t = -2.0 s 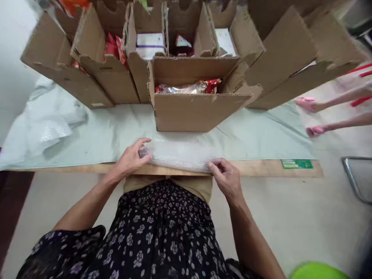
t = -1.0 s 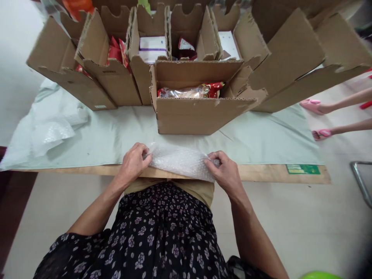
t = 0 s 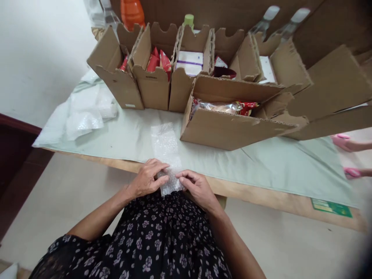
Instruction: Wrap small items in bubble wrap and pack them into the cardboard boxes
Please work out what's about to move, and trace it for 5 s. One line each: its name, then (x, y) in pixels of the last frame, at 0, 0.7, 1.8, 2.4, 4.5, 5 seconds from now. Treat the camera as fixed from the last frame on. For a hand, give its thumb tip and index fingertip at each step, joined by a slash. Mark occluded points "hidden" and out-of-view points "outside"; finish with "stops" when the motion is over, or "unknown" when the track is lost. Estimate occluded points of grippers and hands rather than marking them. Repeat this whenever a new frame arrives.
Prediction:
clear bubble wrap sheet: (167, 157) (163, 148) (163, 154) (163, 161) hidden hidden
cardboard box with red rice cracker bag: (230, 119) (230, 119) (230, 119) (230, 119) (241, 109) (230, 123)
left hand: (166, 176)/(171, 169) (164, 165)/(159, 150) (157, 169)/(163, 167) (153, 166)/(153, 157) (206, 130)/(228, 112) (207, 139)/(196, 113)
right hand: (178, 178)/(175, 178) (175, 169)/(175, 154) (171, 165)/(165, 164) (170, 166)/(165, 165) unknown

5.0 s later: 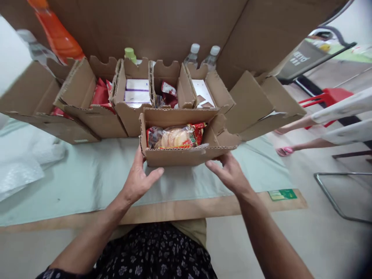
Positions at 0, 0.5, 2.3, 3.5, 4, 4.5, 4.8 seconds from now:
cardboard box with red rice cracker bag: (183, 143) (166, 141) (252, 136) (246, 107) stops
cardboard box with white chocolate-print carton: (206, 93) (206, 93) (206, 93) (206, 93) (205, 101) (246, 177) (254, 190)
right hand: (208, 163)/(209, 153) (207, 180)/(208, 162) (224, 159)/(270, 160) (206, 152)/(216, 137) (207, 124)/(208, 109) (277, 220)/(293, 204) (263, 231)/(274, 208)

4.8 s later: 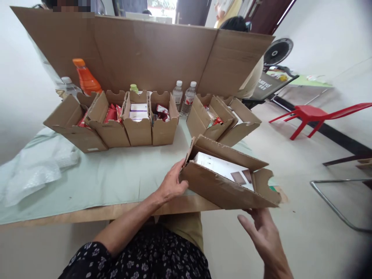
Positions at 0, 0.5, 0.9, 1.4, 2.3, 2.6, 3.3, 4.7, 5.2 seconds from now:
cardboard box with white chocolate-print carton: (227, 177) (163, 146) (161, 143) stops
clear bubble wrap sheet: hidden hidden hidden (37, 164) (87, 168) (92, 162) hidden (152, 191) (162, 186)
left hand: (184, 181)/(186, 157) (142, 158)/(137, 146) (99, 169)/(95, 158) (59, 181)/(60, 174) (110, 191)/(114, 178) (91, 181)/(100, 174) unknown
right hand: (240, 212)/(249, 195) (179, 160)/(183, 153) (181, 170)/(187, 161) (181, 169)/(183, 164) (180, 170)/(181, 167) (180, 171)/(181, 168) (132, 186)/(130, 185) (159, 185)/(156, 184) (193, 179)/(190, 182)

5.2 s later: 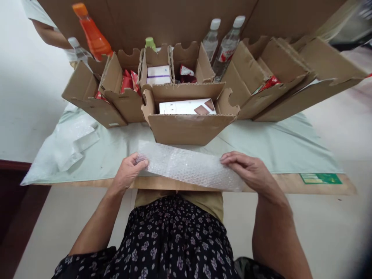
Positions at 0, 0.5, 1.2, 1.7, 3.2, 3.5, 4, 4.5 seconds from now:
clear bubble wrap sheet: (187, 166) (183, 160) (181, 164) (178, 167) (195, 173) stops
left hand: (148, 161)/(146, 162) (149, 166)/(145, 172) (143, 169)/(139, 181) (140, 171)/(136, 182) (154, 151)/(152, 143) (153, 140)/(139, 122) (167, 135)/(156, 119) (165, 139)/(154, 122)
right hand: (226, 161)/(220, 164) (220, 165)/(217, 161) (219, 171)/(214, 172) (213, 174)/(208, 174) (240, 146)/(238, 145) (236, 116)/(229, 115) (204, 103)/(209, 106) unknown

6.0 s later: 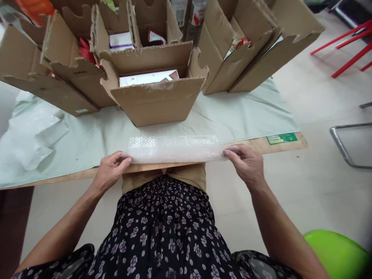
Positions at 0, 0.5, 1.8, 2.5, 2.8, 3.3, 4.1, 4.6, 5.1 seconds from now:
clear bubble wrap sheet: (176, 150) (174, 150) (122, 148) (114, 134) (117, 135) (125, 144) (124, 142) (121, 147) (143, 159)
left hand: (131, 158)/(130, 161) (135, 150)/(128, 145) (121, 158)/(127, 148) (120, 157)/(124, 155) (125, 159)/(124, 156) (122, 162)/(124, 156) (120, 151)/(120, 146) (123, 158)/(124, 150) (143, 165)/(147, 161)
right hand: (223, 149)/(224, 151) (212, 144)/(216, 141) (140, 172)/(135, 171) (130, 153)/(125, 143) (138, 155)/(130, 154) (136, 152)/(133, 151) (138, 155)/(131, 150) (131, 149)/(128, 146) (140, 164)/(137, 147)

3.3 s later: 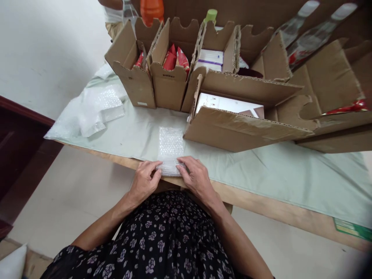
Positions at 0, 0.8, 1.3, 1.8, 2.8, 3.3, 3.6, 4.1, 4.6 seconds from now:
cardboard box with white chocolate-print carton: (239, 118) (239, 118) (239, 118) (239, 118) (239, 118) (239, 118) (239, 118) (239, 118) (237, 128)
clear bubble wrap sheet: (171, 153) (171, 151) (169, 156) (189, 180) (316, 102) (274, 118) (274, 125) (274, 135) (274, 146)
left hand: (160, 168)/(163, 163) (162, 157)/(163, 151) (167, 167)/(167, 158) (183, 184)/(188, 181) (181, 167)/(186, 165) (181, 167)/(186, 166) (182, 166)/(186, 167) (176, 151)/(175, 138) (197, 150)/(193, 135)
right hand: (179, 165)/(174, 163) (178, 169)/(173, 161) (177, 162)/(173, 157) (189, 187)/(187, 165) (354, 95)/(366, 78) (279, 115)/(282, 120) (276, 120)/(269, 125) (354, 154)/(345, 147) (249, 160)/(254, 156)

